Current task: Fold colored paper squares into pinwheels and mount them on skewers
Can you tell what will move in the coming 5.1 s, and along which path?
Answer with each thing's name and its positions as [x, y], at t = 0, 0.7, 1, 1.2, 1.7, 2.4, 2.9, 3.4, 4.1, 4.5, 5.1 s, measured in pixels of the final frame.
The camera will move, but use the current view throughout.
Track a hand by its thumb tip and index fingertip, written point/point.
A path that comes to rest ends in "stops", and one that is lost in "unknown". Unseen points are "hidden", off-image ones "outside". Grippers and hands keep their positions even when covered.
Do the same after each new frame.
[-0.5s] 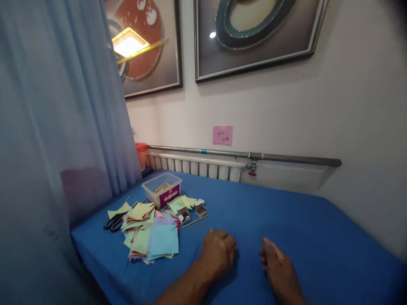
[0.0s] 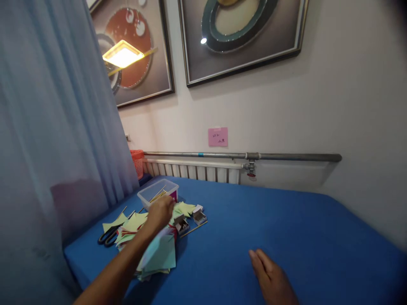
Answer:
light blue paper square (pinwheel): [163, 253] [163, 253] [162, 254] [162, 254] [173, 239] [158, 225] [243, 228] [245, 241] [246, 246] [249, 248] [249, 244]
light blue paper sheet: hidden hidden hidden hidden [175, 249] [162, 250] stops
left hand: [173, 204]/[173, 209] [156, 229]/[155, 235] [155, 243]/[154, 242] [158, 246]/[157, 240] [172, 232]/[167, 232] [160, 214]/[159, 222] [237, 220]/[234, 225] [236, 228]/[232, 232] [231, 232]/[236, 237] [234, 235]/[240, 241] [235, 237]/[242, 238]
right hand: [248, 250]/[257, 271] [250, 249]/[258, 271] [248, 249]/[256, 270] [248, 249]/[256, 270] [246, 249]/[251, 269] [245, 249]/[252, 269] [257, 228]/[241, 224] unknown

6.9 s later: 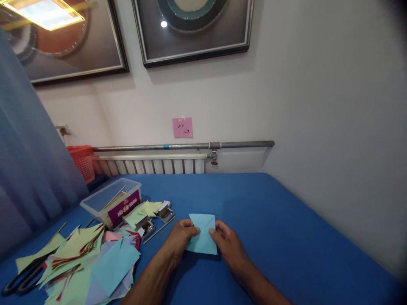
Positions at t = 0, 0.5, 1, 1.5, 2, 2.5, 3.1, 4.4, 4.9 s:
right hand: [208, 228]/[204, 224] [206, 234]/[200, 239] [205, 235]/[202, 228] [206, 232]/[205, 216] [209, 226]/[212, 214] [209, 231]/[210, 234] [213, 224]/[208, 233] [208, 231]/[205, 229] [208, 223]/[207, 219]

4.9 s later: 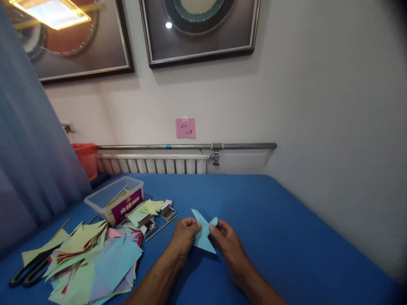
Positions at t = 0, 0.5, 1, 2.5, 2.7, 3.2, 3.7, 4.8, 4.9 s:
light blue paper square (pinwheel): [204, 232] [207, 236] [198, 225] [204, 226] [205, 226] [203, 223] [204, 223] [208, 230] [208, 230]
left hand: [206, 224]/[198, 228] [209, 230]/[204, 232] [199, 221]/[193, 224] [206, 226]/[201, 231] [208, 226]/[201, 232] [204, 222]/[199, 227] [204, 223]/[198, 227] [209, 230]/[204, 234] [209, 230]/[204, 234]
right hand: [210, 222]/[209, 219] [205, 229]/[204, 231] [209, 242]/[199, 232] [206, 225]/[210, 233] [207, 225]/[210, 233] [204, 228]/[206, 218] [201, 230]/[204, 229] [206, 228]/[205, 226] [206, 228]/[205, 226]

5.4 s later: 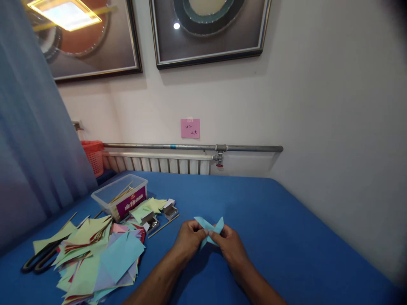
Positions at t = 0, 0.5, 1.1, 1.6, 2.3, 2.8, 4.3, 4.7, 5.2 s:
small metal pin: hidden hidden hidden hidden hidden [198, 229] [204, 233] [210, 231] [210, 233]
left hand: [210, 231]/[205, 235] [159, 216]/[160, 220] [152, 220]/[153, 221] [152, 221]/[152, 222] [152, 215]/[154, 216] [199, 227]/[196, 231] [206, 232]/[206, 235] [213, 229]/[210, 232] [211, 230]/[209, 236]

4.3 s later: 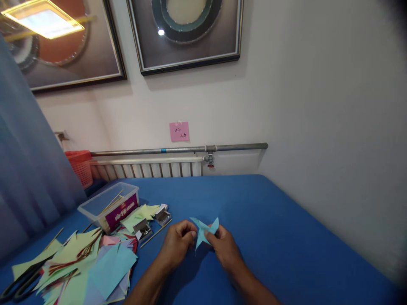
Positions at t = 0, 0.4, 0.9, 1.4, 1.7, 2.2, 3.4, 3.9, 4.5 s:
left hand: [197, 234]/[197, 236] [203, 230]/[200, 233] [201, 230]/[200, 237] [200, 231]/[197, 236] [200, 232]/[195, 236] [198, 231]/[194, 236] [203, 233]/[198, 236] [202, 234]/[194, 238] [178, 223]/[178, 228]

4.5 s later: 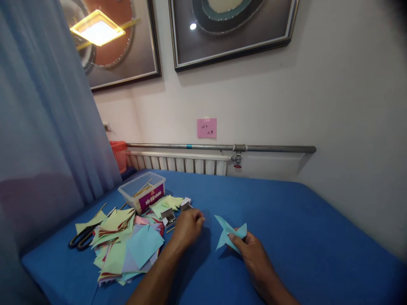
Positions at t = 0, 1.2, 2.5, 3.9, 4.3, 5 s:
light blue paper square (pinwheel): [229, 234] [233, 232] [235, 230] stops
wooden skewer: [171, 230] [219, 229] [222, 236] stops
left hand: [204, 219]/[204, 223] [216, 231]/[217, 234] [222, 234]/[221, 241] stops
right hand: [227, 230]/[226, 232] [232, 229]/[231, 229] [233, 227]/[235, 228] stops

